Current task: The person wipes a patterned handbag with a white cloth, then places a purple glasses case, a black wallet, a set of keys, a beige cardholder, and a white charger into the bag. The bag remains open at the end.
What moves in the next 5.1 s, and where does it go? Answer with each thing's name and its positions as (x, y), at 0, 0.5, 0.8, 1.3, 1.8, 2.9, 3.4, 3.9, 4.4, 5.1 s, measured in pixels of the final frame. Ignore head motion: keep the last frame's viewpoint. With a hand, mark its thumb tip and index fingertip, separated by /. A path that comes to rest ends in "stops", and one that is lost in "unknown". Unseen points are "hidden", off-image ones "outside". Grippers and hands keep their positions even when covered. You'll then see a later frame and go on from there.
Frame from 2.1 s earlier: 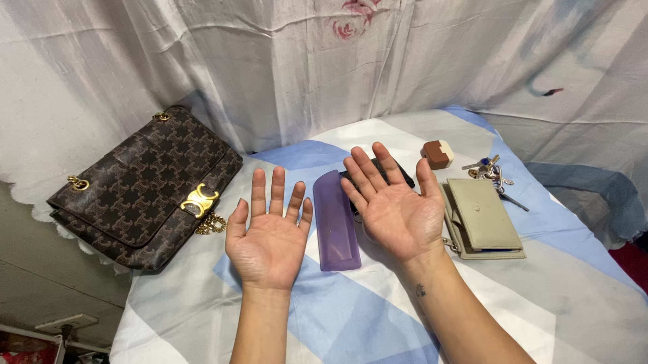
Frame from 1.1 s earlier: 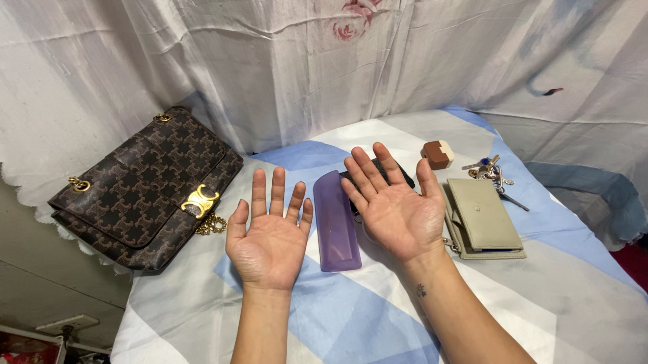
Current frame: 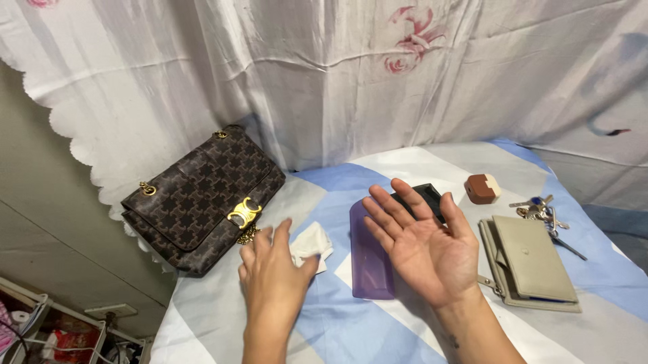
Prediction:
brown patterned handbag: (206, 200) (206, 200) (206, 200) (206, 200) (206, 200) (312, 209) (418, 238) (408, 232) (402, 231) (359, 231)
white cloth: (312, 246) (327, 204) (364, 228) (341, 228) (358, 252) (412, 236) (336, 256) (341, 273) (314, 244) (313, 266)
left hand: (314, 259)/(289, 218) (317, 217)/(320, 209) (340, 228)/(343, 231) (323, 223)/(314, 201) (346, 236)/(352, 229) (274, 226)/(258, 221) (340, 278)/(339, 265) (324, 271)/(331, 268) (327, 266)/(332, 263) (266, 266)/(296, 262)
right hand: (449, 191)/(395, 181) (403, 204)/(371, 200) (360, 239)/(365, 207) (364, 239)/(368, 208) (354, 247)/(367, 206) (428, 227)/(431, 201) (340, 286)/(333, 222) (355, 233)/(356, 203) (344, 264)/(326, 226) (363, 306)/(336, 266)

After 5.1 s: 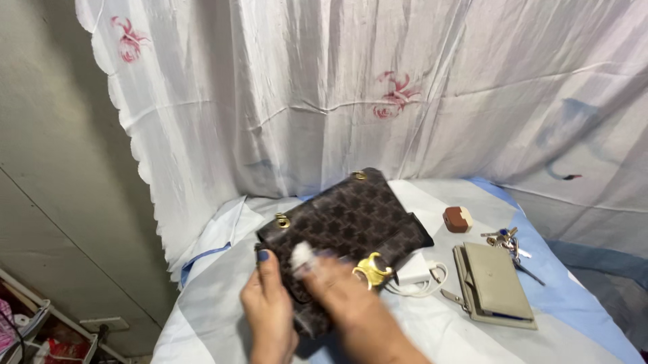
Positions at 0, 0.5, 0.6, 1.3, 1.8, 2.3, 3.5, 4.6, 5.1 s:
brown patterned handbag: (339, 238) (327, 256) (327, 257) (323, 268) (314, 252) (344, 258) (320, 247) (269, 227) (230, 233)
white cloth: (302, 257) (369, 249) (367, 248) (383, 232) (185, 186) (185, 186) (322, 111) (175, 248) (165, 247)
purple glasses case: (355, 297) (355, 297) (355, 297) (355, 297) (355, 297) (355, 297) (355, 297) (355, 297) (344, 284)
left hand: (266, 263)/(289, 263) (266, 262)/(284, 276) (267, 268)/(284, 285) (286, 256)/(267, 231) (252, 225)/(270, 253) (284, 237)/(303, 240) (281, 244)/(309, 243) (192, 248)/(227, 232) (147, 248)/(196, 227)
right hand: (338, 295)/(319, 261) (377, 292)/(370, 251) (383, 285)/(374, 254) (372, 187)/(369, 180) (358, 178)/(352, 166) (288, 204)/(276, 182) (370, 136)/(360, 104) (243, 257)/(223, 242) (359, 322)/(359, 268)

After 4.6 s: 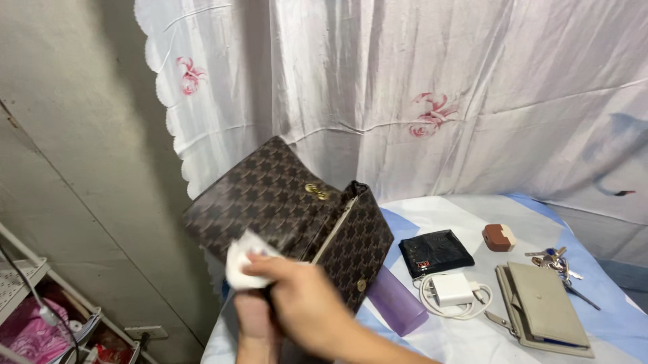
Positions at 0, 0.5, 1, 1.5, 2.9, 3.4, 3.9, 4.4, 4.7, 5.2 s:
brown patterned handbag: (309, 238) (275, 244) (335, 280) (343, 260) (333, 260) (324, 272) (332, 278) (313, 241) (319, 252) (328, 252)
white cloth: (248, 261) (244, 260) (239, 260) (233, 259) (312, 312) (368, 286) (385, 289) (323, 327) (359, 306) (400, 281)
purple glasses case: (395, 301) (382, 297) (472, 341) outside stops
left hand: (237, 257)/(268, 242) (202, 257)/(242, 237) (258, 275)/(296, 254) (269, 274)/(304, 251) (266, 277)/(307, 255) (268, 271)/(312, 246) (271, 277)/(314, 249) (256, 253)/(292, 224) (270, 248)/(301, 224) (268, 250)/(292, 224)
right hand: (291, 268)/(272, 253) (396, 336)/(396, 280) (505, 341)/(498, 290) (283, 268)/(272, 221) (331, 326)/(345, 299) (383, 296)/(378, 269) (410, 276)/(412, 274) (337, 326)/(345, 288) (405, 243)/(401, 232) (395, 313)/(397, 305)

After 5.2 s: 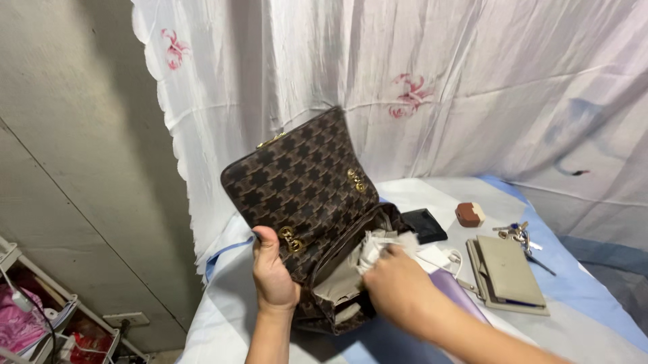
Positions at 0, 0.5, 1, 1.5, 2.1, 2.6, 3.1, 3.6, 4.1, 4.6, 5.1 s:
brown patterned handbag: (314, 227) (306, 222) (291, 234) (299, 235) (301, 232) (304, 258) (312, 248) (314, 255) (308, 253) (303, 258) (309, 256)
white cloth: (383, 248) (375, 229) (365, 205) (363, 224) (361, 238) (325, 255) (333, 253) (341, 213) (367, 191) (369, 182) (403, 227)
left hand: (255, 227)/(278, 202) (248, 231)/(275, 206) (231, 234)/(264, 208) (235, 232)/(263, 208) (239, 233)/(263, 212) (240, 234)/(262, 220) (249, 238)/(280, 221) (264, 239)/(293, 229) (261, 240)/(291, 229) (257, 247)/(288, 235) (251, 247)/(285, 237)
right hand: (378, 285)/(379, 277) (332, 289)/(328, 294) (373, 212)/(363, 212) (390, 252)/(387, 253) (353, 275)/(353, 258) (326, 233)/(320, 243) (331, 271)/(314, 246) (315, 262)/(315, 221) (338, 221)/(364, 184) (361, 214)/(371, 185) (387, 246)/(389, 230)

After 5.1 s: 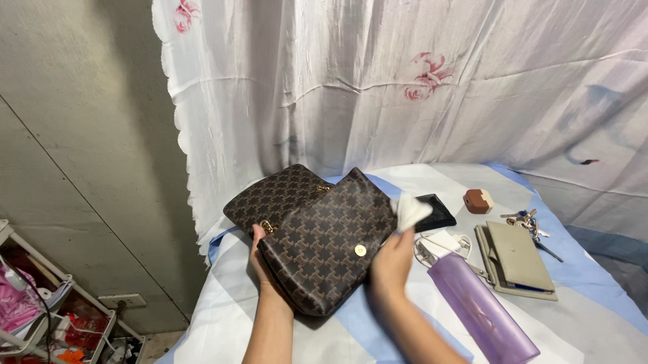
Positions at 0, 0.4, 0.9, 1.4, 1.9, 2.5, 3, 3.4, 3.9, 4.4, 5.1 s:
brown patterned handbag: (312, 238) (304, 233) (304, 226) (314, 229) (309, 232) (309, 233) (276, 205) (325, 206) (323, 180) (326, 195) (333, 192)
white cloth: (409, 211) (333, 283) (366, 227) (257, 288) (392, 195) (367, 277) (377, 281) (386, 284) (402, 291) stops
left hand: (253, 227)/(288, 218) (274, 221)/(303, 206) (265, 236)/(291, 216) (272, 244)/(290, 228) (273, 228)/(294, 213) (277, 218)/(299, 209) (252, 229)/(277, 220) (307, 220)/(343, 218) (279, 170)/(302, 171) (274, 174)/(300, 172) (278, 179)/(302, 174)
right hand: (393, 230)/(395, 214) (311, 299)/(313, 274) (347, 252)/(350, 224) (295, 317)/(282, 282) (399, 225)/(401, 195) (388, 269)/(381, 265) (339, 274)/(318, 232) (377, 248)/(378, 215) (391, 208)/(370, 193) (375, 239)/(367, 188) (353, 253)/(356, 219)

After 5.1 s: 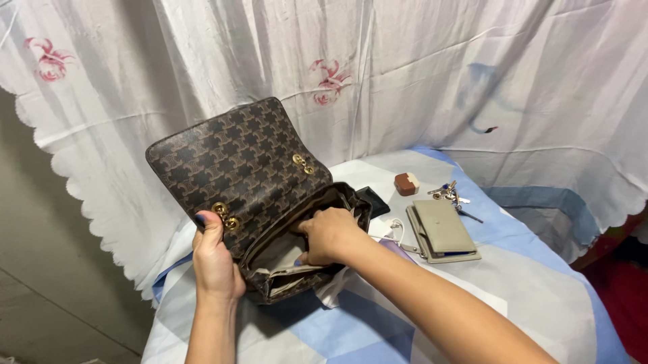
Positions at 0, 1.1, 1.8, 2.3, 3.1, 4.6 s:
brown patterned handbag: (263, 207) (258, 207) (262, 209) (257, 216) (264, 264) (264, 264)
purple glasses case: (397, 252) (432, 252) (418, 204) (315, 182) (273, 193) (251, 176)
left hand: (202, 207)/(230, 197) (196, 209)/(225, 196) (201, 206)/(233, 196) (211, 208)/(238, 200) (269, 184)/(284, 173) (235, 176)/(228, 153)
right hand: (300, 261)/(300, 228) (461, 255)/(412, 235) (444, 195)/(401, 184) (328, 179)/(322, 160) (277, 190)/(294, 149) (291, 175)/(275, 162)

